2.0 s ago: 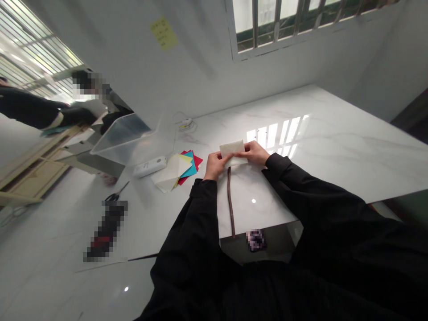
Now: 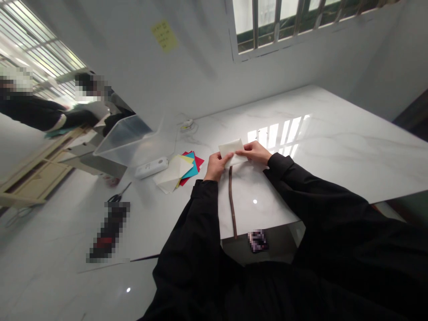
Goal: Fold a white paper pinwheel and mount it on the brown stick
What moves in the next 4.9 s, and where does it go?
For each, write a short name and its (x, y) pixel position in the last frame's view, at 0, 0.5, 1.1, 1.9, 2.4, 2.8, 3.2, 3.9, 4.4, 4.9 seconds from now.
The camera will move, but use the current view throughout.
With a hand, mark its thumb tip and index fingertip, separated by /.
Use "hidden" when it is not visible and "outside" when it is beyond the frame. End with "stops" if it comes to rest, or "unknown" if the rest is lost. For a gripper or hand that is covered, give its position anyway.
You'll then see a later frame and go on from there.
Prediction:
right hand: (233, 152)/(240, 157) (244, 140)/(246, 142) (256, 138)/(257, 137) (256, 133)/(257, 134) (246, 135)/(250, 134) (237, 148)/(239, 148) (232, 154)/(235, 154) stops

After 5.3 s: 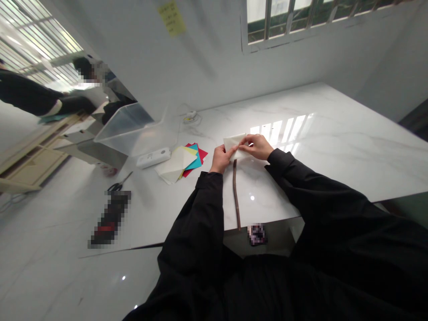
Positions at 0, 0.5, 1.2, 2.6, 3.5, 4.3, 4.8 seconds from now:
white paper pinwheel: (236, 146) (236, 146) (236, 144) (237, 144) (237, 144) (249, 153) (251, 149)
brown stick: (235, 195) (235, 195) (235, 195) (235, 195) (235, 195) (229, 187) (228, 190)
right hand: (238, 147)/(239, 147) (238, 146)/(241, 147) (237, 145)/(236, 137) (237, 145)/(240, 141) (236, 146)/(237, 140) (247, 152)/(247, 151) (247, 150)/(248, 148)

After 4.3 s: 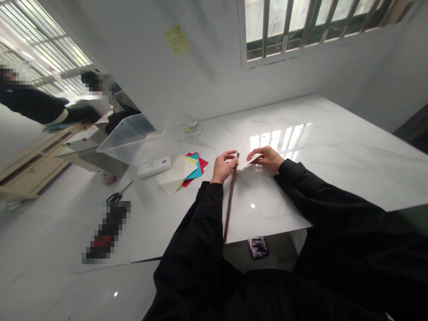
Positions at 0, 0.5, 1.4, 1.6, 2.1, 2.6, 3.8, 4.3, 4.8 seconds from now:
white paper pinwheel: (250, 162) (252, 159) (247, 158) (247, 157) (252, 150) (256, 145) (243, 138) (248, 141) (249, 142)
brown stick: (230, 198) (229, 201) (231, 204) (231, 203) (233, 196) (235, 187) (234, 179) (233, 182) (232, 182)
left hand: (241, 158)/(237, 152) (246, 162)/(243, 156) (245, 162)/(246, 154) (245, 160)/(247, 154) (245, 161)/(243, 156) (246, 166)/(247, 160) (239, 158)/(236, 152) (241, 160)/(239, 154) (241, 161)/(240, 154)
right hand: (248, 162)/(248, 161) (248, 160)/(249, 158) (248, 160)/(245, 153) (248, 158)/(245, 151) (253, 151)/(250, 146) (256, 146)/(256, 141) (255, 153)/(254, 157) (263, 149)/(260, 133) (262, 151)/(256, 142)

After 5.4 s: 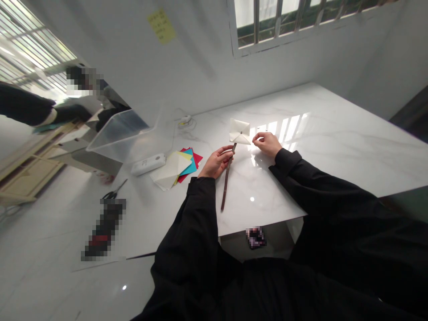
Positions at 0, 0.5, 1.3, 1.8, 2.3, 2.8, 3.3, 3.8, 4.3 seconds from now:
right hand: (255, 143)/(253, 143) (257, 143)/(250, 138) (260, 139)/(255, 123) (261, 138)/(256, 137) (262, 144)/(258, 146) (260, 145)/(258, 146) (261, 145)/(257, 143) (255, 147)/(252, 151) (246, 155)/(242, 157)

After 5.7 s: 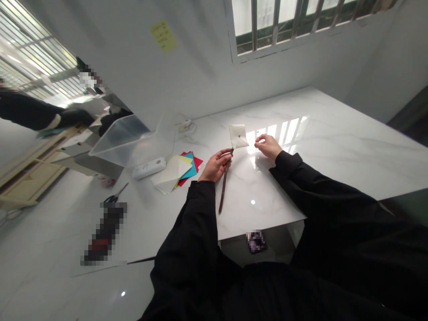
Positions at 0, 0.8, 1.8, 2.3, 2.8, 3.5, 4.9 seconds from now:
white paper pinwheel: (239, 136) (239, 134) (216, 126) (212, 139) (211, 144) (227, 148) (235, 144)
brown stick: (225, 180) (225, 179) (236, 170) (242, 177) (245, 180) (255, 193) (240, 184)
small metal pin: (239, 136) (240, 135) (216, 126) (212, 139) (211, 144) (227, 148) (235, 144)
left hand: (233, 156)/(231, 150) (233, 156)/(231, 150) (226, 149)/(223, 139) (211, 142)/(214, 141) (209, 143)/(211, 141) (225, 144)/(228, 143) (224, 148)/(222, 147)
right hand: (255, 146)/(254, 143) (250, 145)/(252, 144) (232, 162)/(233, 168) (234, 177)/(237, 181) (236, 178)/(237, 182) unknown

